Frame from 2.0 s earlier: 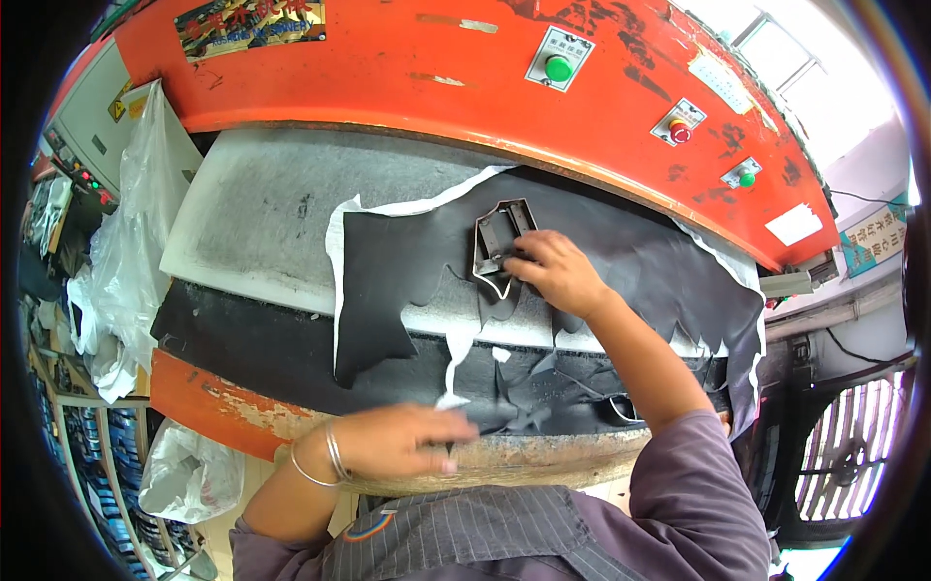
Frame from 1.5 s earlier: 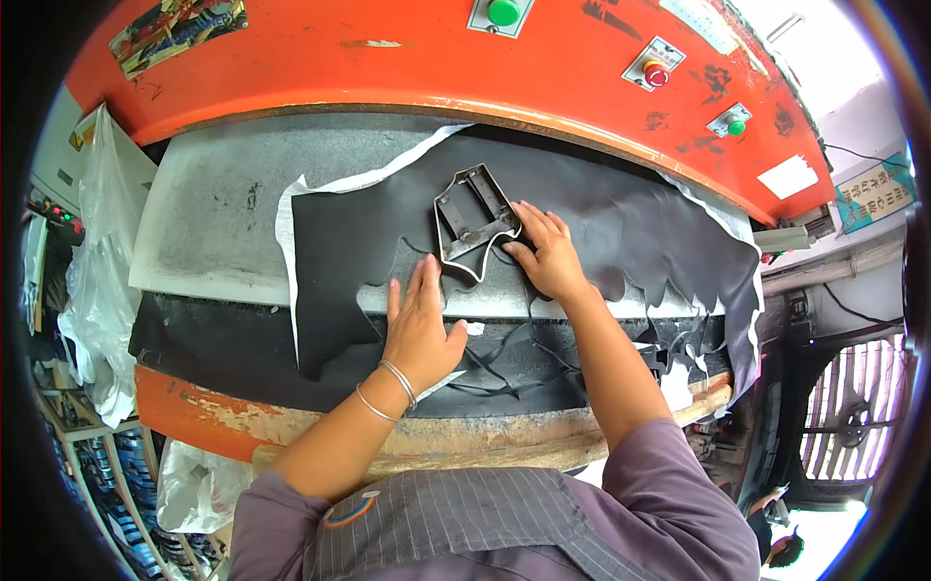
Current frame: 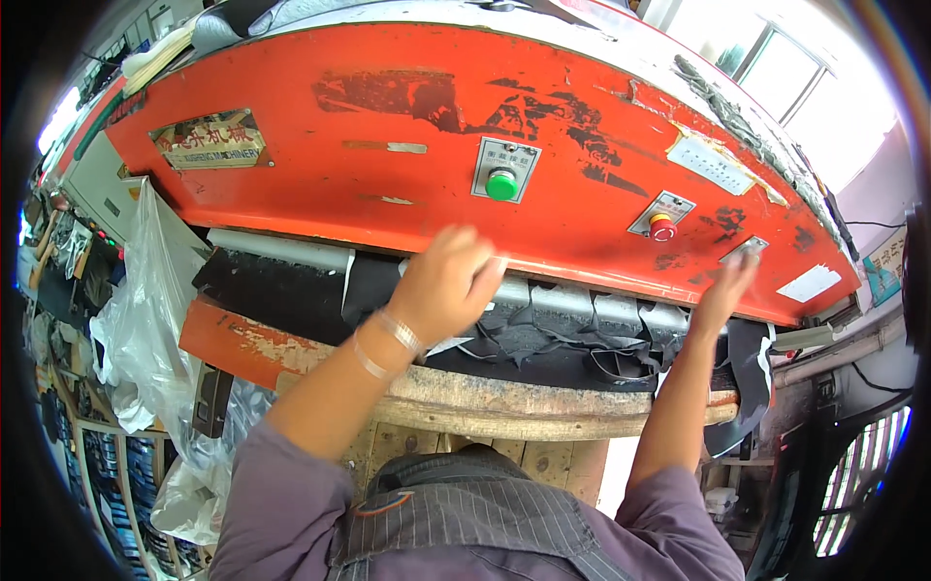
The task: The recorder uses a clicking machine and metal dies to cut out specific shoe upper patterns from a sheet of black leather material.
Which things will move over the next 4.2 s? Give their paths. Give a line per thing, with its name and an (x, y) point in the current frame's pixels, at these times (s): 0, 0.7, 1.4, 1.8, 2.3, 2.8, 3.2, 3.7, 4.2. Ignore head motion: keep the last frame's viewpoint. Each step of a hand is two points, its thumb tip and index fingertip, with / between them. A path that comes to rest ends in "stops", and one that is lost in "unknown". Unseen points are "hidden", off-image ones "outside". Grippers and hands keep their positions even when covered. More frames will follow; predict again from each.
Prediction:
angular metal cutting die: hidden (479, 247) (519, 294) (491, 370) (436, 392) (447, 404) stops
crescent metal cutting die: (596, 387) (596, 387) (596, 387) (596, 387) (596, 387) (596, 387) (549, 405) (414, 284) (415, 274)
black leather sheet: (567, 308) (567, 308) (567, 308) (567, 308) (545, 276) (571, 279) (547, 274) stops
angular leather cutout with grey backing: hidden hidden (492, 299) (403, 396) (368, 380) stops
left hand: (501, 275)/(478, 284) (443, 416)/(434, 417) (494, 305)/(487, 275) (400, 381)/(390, 368) (415, 245)/(423, 229) (383, 270)/(391, 243) (364, 357)/(364, 331) (365, 354)/(366, 329) (382, 316)/(358, 274)
right hand: (717, 267)/(732, 255) (479, 419)/(484, 390) (529, 303)/(522, 271) (482, 382)/(491, 349) (433, 429)/(429, 392) (601, 425)/(602, 404) (546, 419)/(554, 390) (408, 238)/(418, 233) (449, 266)/(443, 232)

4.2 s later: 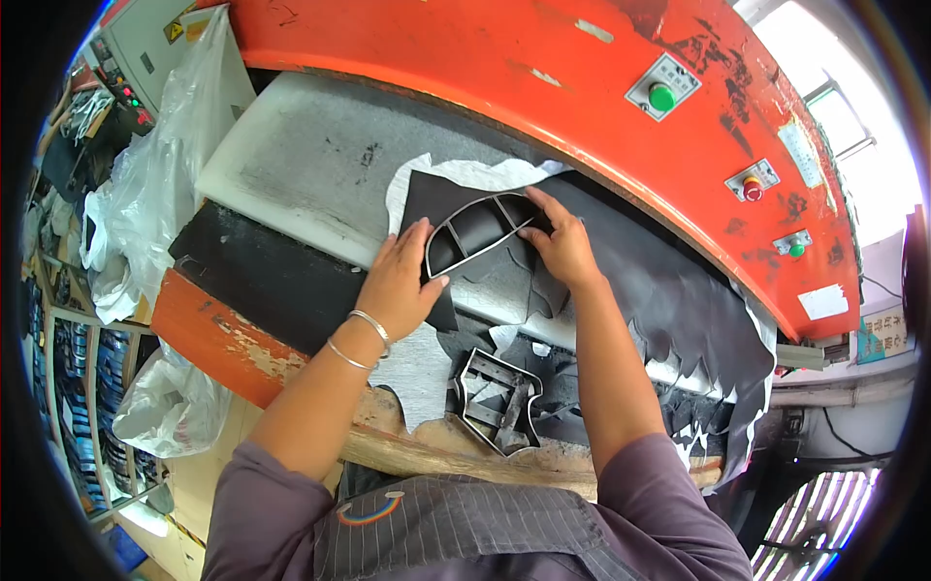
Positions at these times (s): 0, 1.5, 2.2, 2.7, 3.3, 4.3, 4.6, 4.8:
sliding press table with white cutting board: (480, 327) (478, 328) (482, 326) (482, 326) (482, 326) (491, 299) (488, 322) (492, 324)
left hand: (441, 280)/(421, 219) (468, 479)/(461, 469) (455, 312)/(412, 237) (448, 283)/(411, 219) (656, 311)/(628, 304) (453, 455)/(439, 447) (448, 416)/(438, 399) (440, 310)/(422, 254)
right hand: (529, 233)/(531, 190) (706, 366)/(718, 349) (542, 273)/(569, 234) (556, 261)/(582, 225) (833, 367)/(835, 369) (535, 490)/(550, 472) (555, 485)/(551, 454) (529, 301)/(502, 264)

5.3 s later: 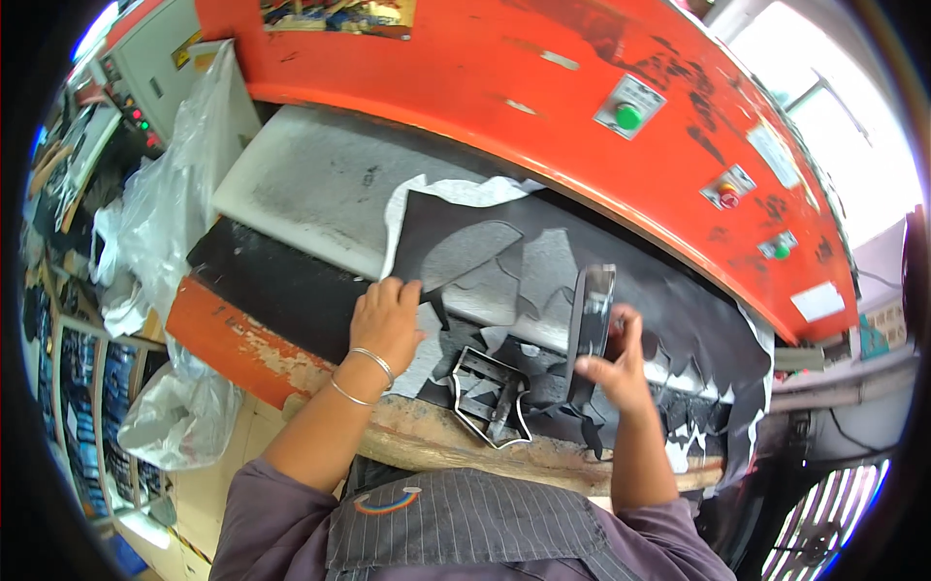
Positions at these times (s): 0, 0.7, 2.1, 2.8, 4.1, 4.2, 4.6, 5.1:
angular metal cutting die: (490, 397) (490, 397) (557, 357) (621, 280) hidden hidden hidden (622, 235)
crescent metal cutting die: (591, 334) (530, 403) (654, 385) stops
sliding press table with white cutting board: (487, 334) (487, 334) (487, 334) (487, 334) (487, 334) (487, 334) (473, 319) (502, 329)
angular leather cutout with grey backing: (419, 353) (410, 404) (316, 274) stops
crescent leather cutout: hidden (443, 425) (316, 314) stops
left hand: (419, 333)/(412, 282) (440, 425)/(437, 411) (404, 341)/(401, 297) (562, 300)/(574, 276) (636, 307)/(614, 316) (589, 395)/(571, 397) (563, 436)/(553, 432) (576, 290)/(580, 265)
right hand: (571, 365)/(604, 307) (556, 453)/(552, 408) (577, 334)/(571, 333) (592, 338)/(623, 287) (760, 311)/(778, 305) (658, 389)/(684, 354) (564, 458)/(576, 431) (584, 249)/(619, 236)

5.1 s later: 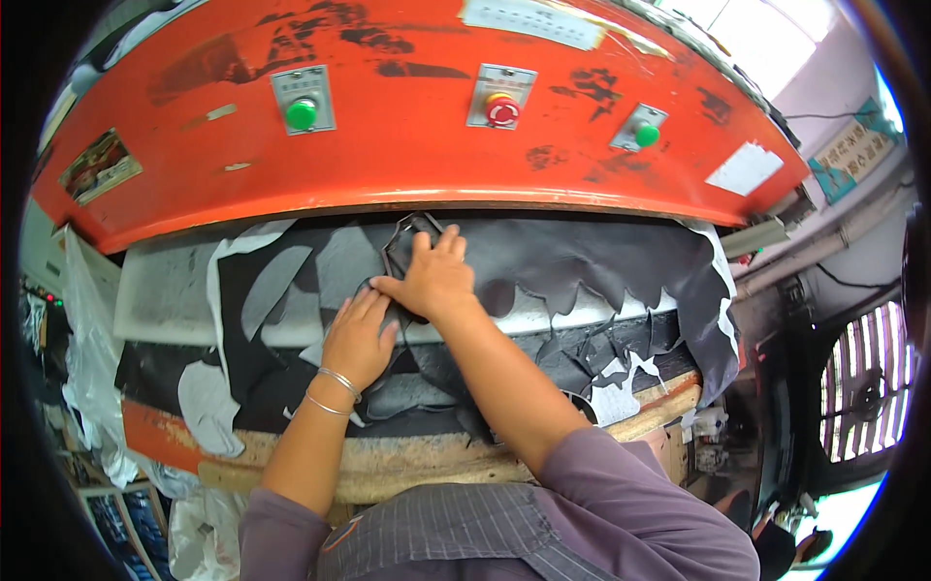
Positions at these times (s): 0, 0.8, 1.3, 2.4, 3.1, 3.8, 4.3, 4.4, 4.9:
angular metal cutting die: (415, 247) (539, 239) (569, 247) (587, 282) (577, 248) (567, 220) (604, 223) (611, 214) (607, 230)
sliding press table with white cutting board: (415, 349) (415, 349) (415, 349) (415, 349) (454, 342) (522, 314) stops
angular leather cutout with grey backing: hidden hidden hidden hidden hidden hidden (578, 228) (572, 235) (560, 252)
left hand: (389, 334)/(384, 303) (310, 318)/(293, 303) (524, 305)/(517, 272) (384, 255)/(387, 244) (496, 452)/(486, 449) (503, 300)/(502, 294) (558, 238)/(548, 231) (546, 244)/(539, 239) (430, 366)/(394, 314)
right hand: (383, 281)/(433, 240) (511, 272)/(530, 253) (566, 304)/(576, 246) (648, 263)/(687, 222) (585, 444)/(592, 395) (536, 259)/(563, 227) (595, 244)/(586, 228) (592, 240)/(594, 227) (606, 286)/(609, 231)

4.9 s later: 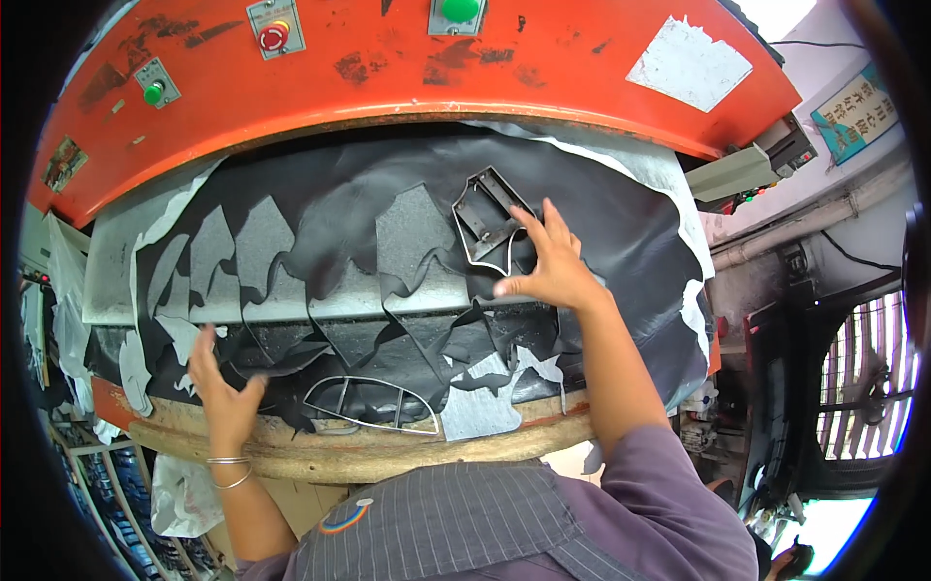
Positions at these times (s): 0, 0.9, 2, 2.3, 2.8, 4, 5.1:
angular metal cutting die: (492, 221) (505, 211) (505, 211) (505, 211) (542, 183) (573, 200) hidden
sliding press table with white cutting board: (364, 327) (364, 327) (370, 289) (368, 300) (389, 310) stops
angular leather cutout with grey backing: (357, 271) (304, 318) stops
angular black leather cutout: hidden hidden hidden hidden (492, 191) (490, 289) (397, 327)
left hand: (260, 369)/(221, 321) (358, 237)/(349, 200) (338, 414)/(334, 412) (343, 383)/(334, 389) (493, 181)/(480, 160) (481, 297)/(464, 229) (107, 222)/(95, 227)
right hand: (496, 292)/(517, 216) (514, 292)/(555, 214) (480, 420)/(480, 390) (474, 364)/(486, 313) (521, 191)/(511, 175) (570, 270)/(585, 210) (459, 192)/(511, 123)

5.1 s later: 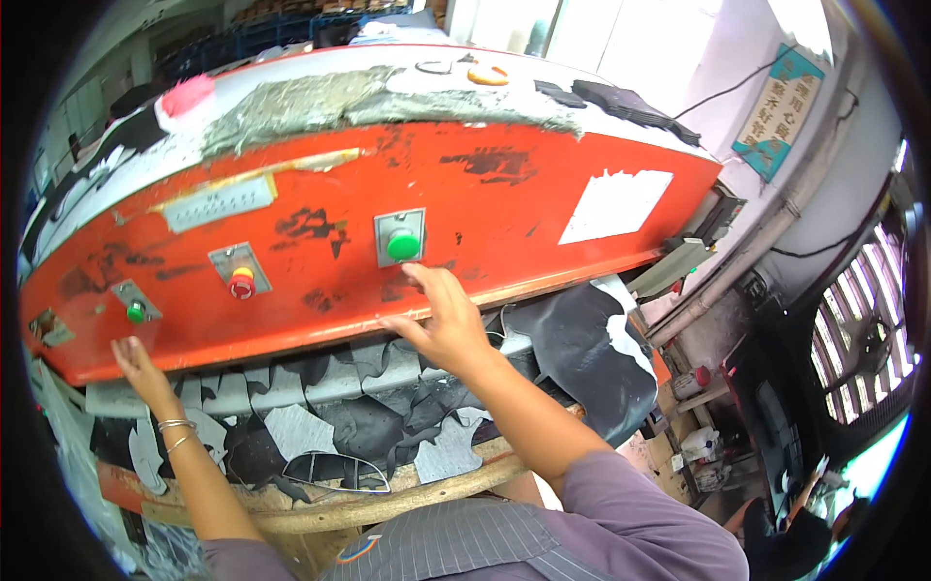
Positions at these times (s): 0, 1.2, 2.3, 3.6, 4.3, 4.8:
angular metal cutting die: hidden (493, 302) (538, 290) (544, 306) (549, 311) (552, 331)
sliding press table with white cutting board: (349, 428) (359, 411) (395, 437) stops
angular leather cutout with grey backing: (298, 431) (298, 431) (298, 431) (298, 431) (298, 431) (334, 461)
angular leather cutout with grey backing: hidden hidden (440, 327) (393, 385) stops
left hand: (129, 339)/(114, 340) (450, 475)/(437, 467) (438, 323)/(433, 332) (533, 357)/(527, 332) (537, 351)/(523, 320) (333, 456)/(293, 456)
right hand: (391, 319)/(414, 266) (474, 449)/(473, 424) (521, 308)/(542, 297) (566, 321)/(555, 302) (571, 354)/(569, 311) (560, 364)/(553, 314)

